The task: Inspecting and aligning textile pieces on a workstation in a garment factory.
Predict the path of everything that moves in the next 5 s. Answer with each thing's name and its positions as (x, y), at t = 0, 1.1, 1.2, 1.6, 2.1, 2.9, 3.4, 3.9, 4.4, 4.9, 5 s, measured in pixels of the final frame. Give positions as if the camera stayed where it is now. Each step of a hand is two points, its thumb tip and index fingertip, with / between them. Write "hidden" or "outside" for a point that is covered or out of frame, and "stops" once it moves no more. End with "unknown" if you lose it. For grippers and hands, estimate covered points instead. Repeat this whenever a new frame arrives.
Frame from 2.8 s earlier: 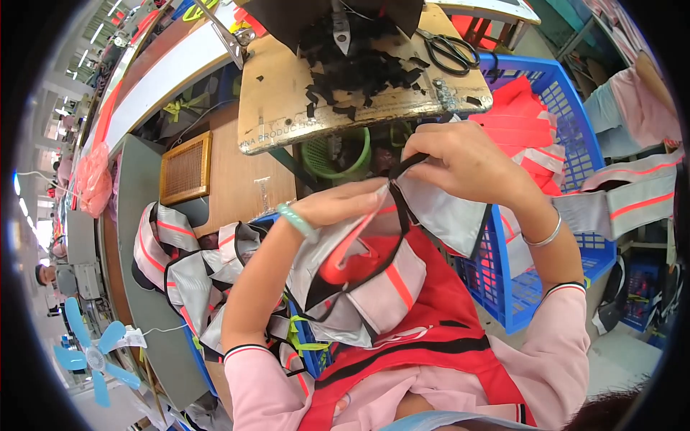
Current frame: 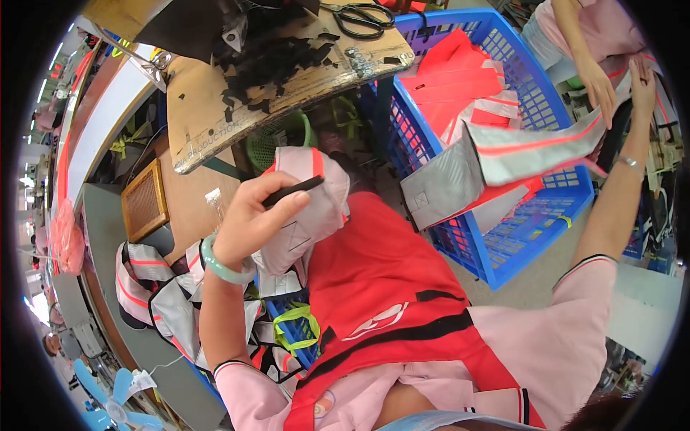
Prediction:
grey and neon-red vest panel: (517, 156) (477, 164) (477, 164) (477, 164) hidden hidden hidden hidden hidden hidden hidden
grey, black and neon-red vest panel: (305, 205) (269, 174) (283, 183) (227, 245) (267, 207) (264, 156) (266, 146) (264, 143) (263, 136) (299, 213) (321, 209)
left hand: (310, 198)/(309, 195) (311, 196)/(307, 179) (307, 217)/(305, 202) (260, 284)/(266, 259) (251, 146)/(263, 142) (260, 87)/(261, 82) (255, 65)/(259, 65) (250, 59)/(254, 58) (245, 49)/(249, 53) (306, 158)/(295, 151) (333, 167)/(316, 156)

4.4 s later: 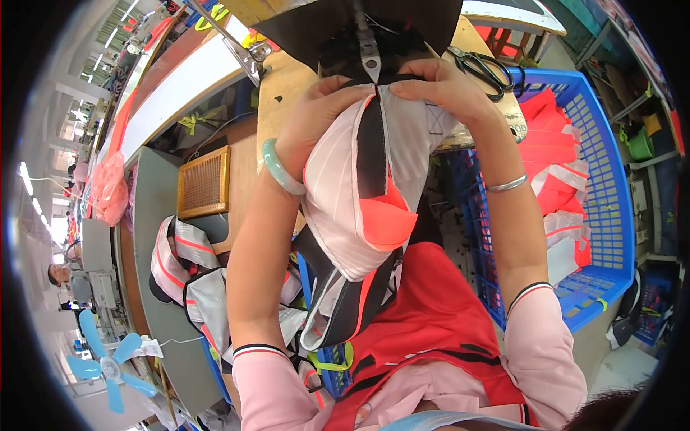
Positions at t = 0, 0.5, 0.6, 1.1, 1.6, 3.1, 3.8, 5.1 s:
grey, black and neon-red vest panel: (364, 183) (400, 278) (421, 277) (459, 281) (443, 268) (385, 189) (488, 223) (381, 204)
left hand: (363, 84)/(364, 88) (425, 231)/(412, 219) (450, 246)/(434, 230) (437, 263)/(429, 253) (409, 232)/(395, 217) (354, 93)/(349, 91) (451, 196)/(444, 200) (354, 113)/(349, 110)
right hand: (395, 92)/(396, 93) (435, 289)/(416, 244) (428, 287)/(416, 255) (505, 254)/(515, 209) (432, 218)/(436, 201) (384, 90)/(386, 90) (433, 237)/(426, 221) (402, 106)/(407, 102)

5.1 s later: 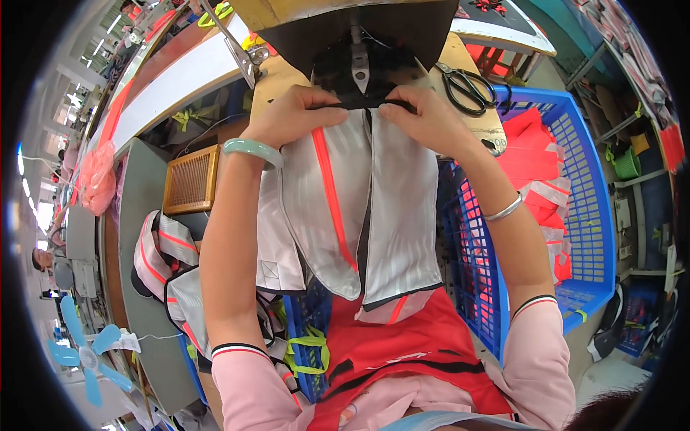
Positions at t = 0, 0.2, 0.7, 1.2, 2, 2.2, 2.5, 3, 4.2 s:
grey, black and neon-red vest panel: (361, 205) (363, 201) (366, 189) (420, 293) (417, 268) (459, 284) (477, 305) (468, 261) (488, 267)
grey, black and neon-red vest panel with lettering: hidden hidden hidden hidden hidden hidden hidden (363, 313) (388, 294)
left hand: (341, 117)/(337, 114) (339, 112)/(335, 107) (339, 102)/(334, 98) (420, 201)/(408, 195) (391, 289)/(396, 274) (416, 331)/(431, 320) (435, 338)/(456, 325) (427, 282)/(444, 267) (419, 225)/(421, 210)
right hand: (386, 113)/(391, 110) (382, 106)/(386, 102) (382, 96)/(384, 93) (384, 246)/(369, 227) (433, 303)/(447, 295) (419, 351)/(430, 342) (419, 325)/(415, 306) (427, 361)/(419, 342) (471, 202)/(475, 198)

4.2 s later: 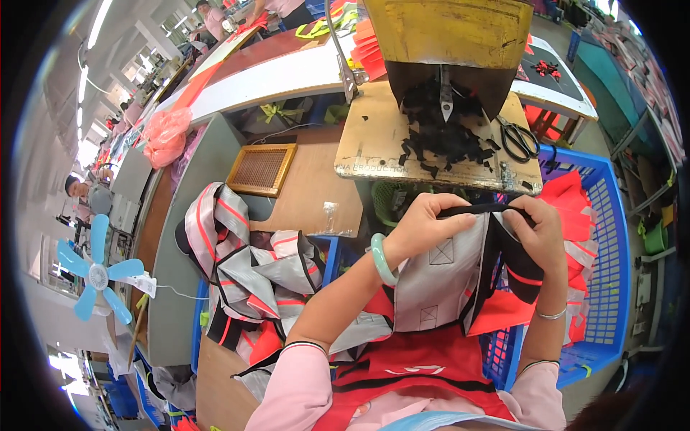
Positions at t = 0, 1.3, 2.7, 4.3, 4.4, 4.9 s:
grey, black and neon-red vest panel: (515, 269) (482, 227) hidden (560, 267) stops
grey, black and neon-red vest panel with lettering: (437, 275) (400, 206) (423, 248) (421, 317) (420, 312) (400, 309)
left hand: (472, 221)/(474, 214) (430, 143)/(428, 141) (467, 219)/(461, 209) (419, 330)/(415, 316) (444, 305)/(439, 297) (436, 277)/(432, 264)
right hand: (509, 215)/(512, 213) (468, 145)/(474, 144) unknown

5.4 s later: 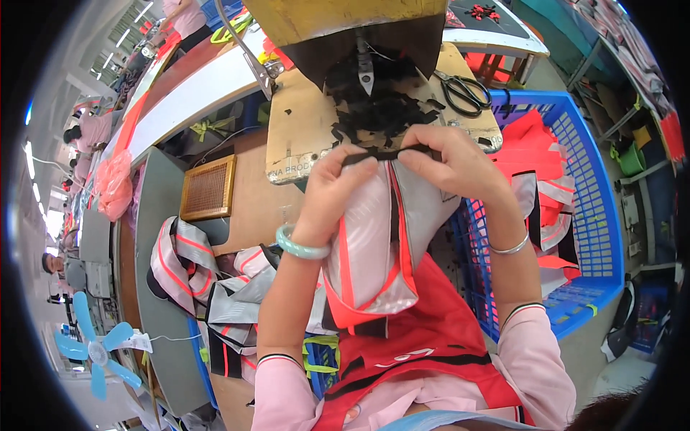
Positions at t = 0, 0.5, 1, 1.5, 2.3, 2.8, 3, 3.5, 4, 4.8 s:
grey, black and neon-red vest panel with lettering: (377, 237) (365, 199) (363, 191) (355, 191) (448, 277) (429, 287) (390, 275) (371, 218) (368, 198) (427, 239)
left hand: (372, 167)/(373, 158) (360, 118)/(364, 114) (358, 104)/(361, 105) (331, 94)/(337, 95) (428, 256)/(423, 252) (408, 273)/(408, 263) (387, 213)/(384, 194) (358, 130)/(354, 127) (354, 108)/(352, 105) (439, 198)/(437, 203)
right hand: (408, 158)/(411, 154) (388, 113)/(394, 116) (384, 101)/(386, 105) (398, 91)/(398, 96) (486, 230)/(479, 209) (429, 265)/(433, 252) (415, 203)/(417, 194) (388, 126)/(391, 126) (378, 102)/(378, 104) (417, 235)/(414, 224)

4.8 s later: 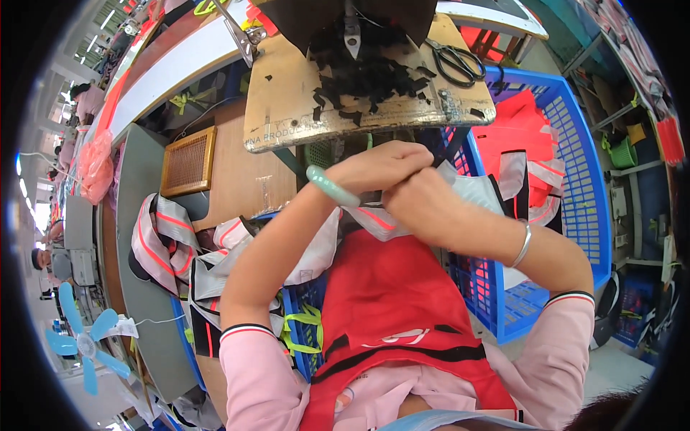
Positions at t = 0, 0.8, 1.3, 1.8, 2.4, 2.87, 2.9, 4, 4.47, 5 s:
grey, black and neon-red vest panel with lettering: (415, 210) (363, 178) (361, 155) (360, 181) (433, 243) (446, 222) (440, 212) (407, 147) (446, 180) (582, 208)
grey vest panel with stitched squares: hidden (281, 231) (281, 231) (281, 231) (336, 251) (337, 226) (332, 216) (314, 154) (308, 173) (370, 225)
left hand: (429, 167)/(426, 172) (344, 106)/(337, 101) (339, 74)/(335, 73) (323, 89)/(321, 90) (399, 198)/(402, 195) (373, 176)/(367, 166) (369, 163)/(363, 153) (340, 70)/(335, 69) (314, 106)/(311, 110) (410, 189)/(393, 181)
right hand: (405, 206)/(401, 194) (397, 104)/(398, 97) (382, 71)/(387, 69) (436, 89)/(434, 90) (410, 208)/(414, 200) (437, 159)/(438, 151) (435, 148)/(436, 141) (376, 61)/(380, 62) (522, 120)/(516, 113) unknown

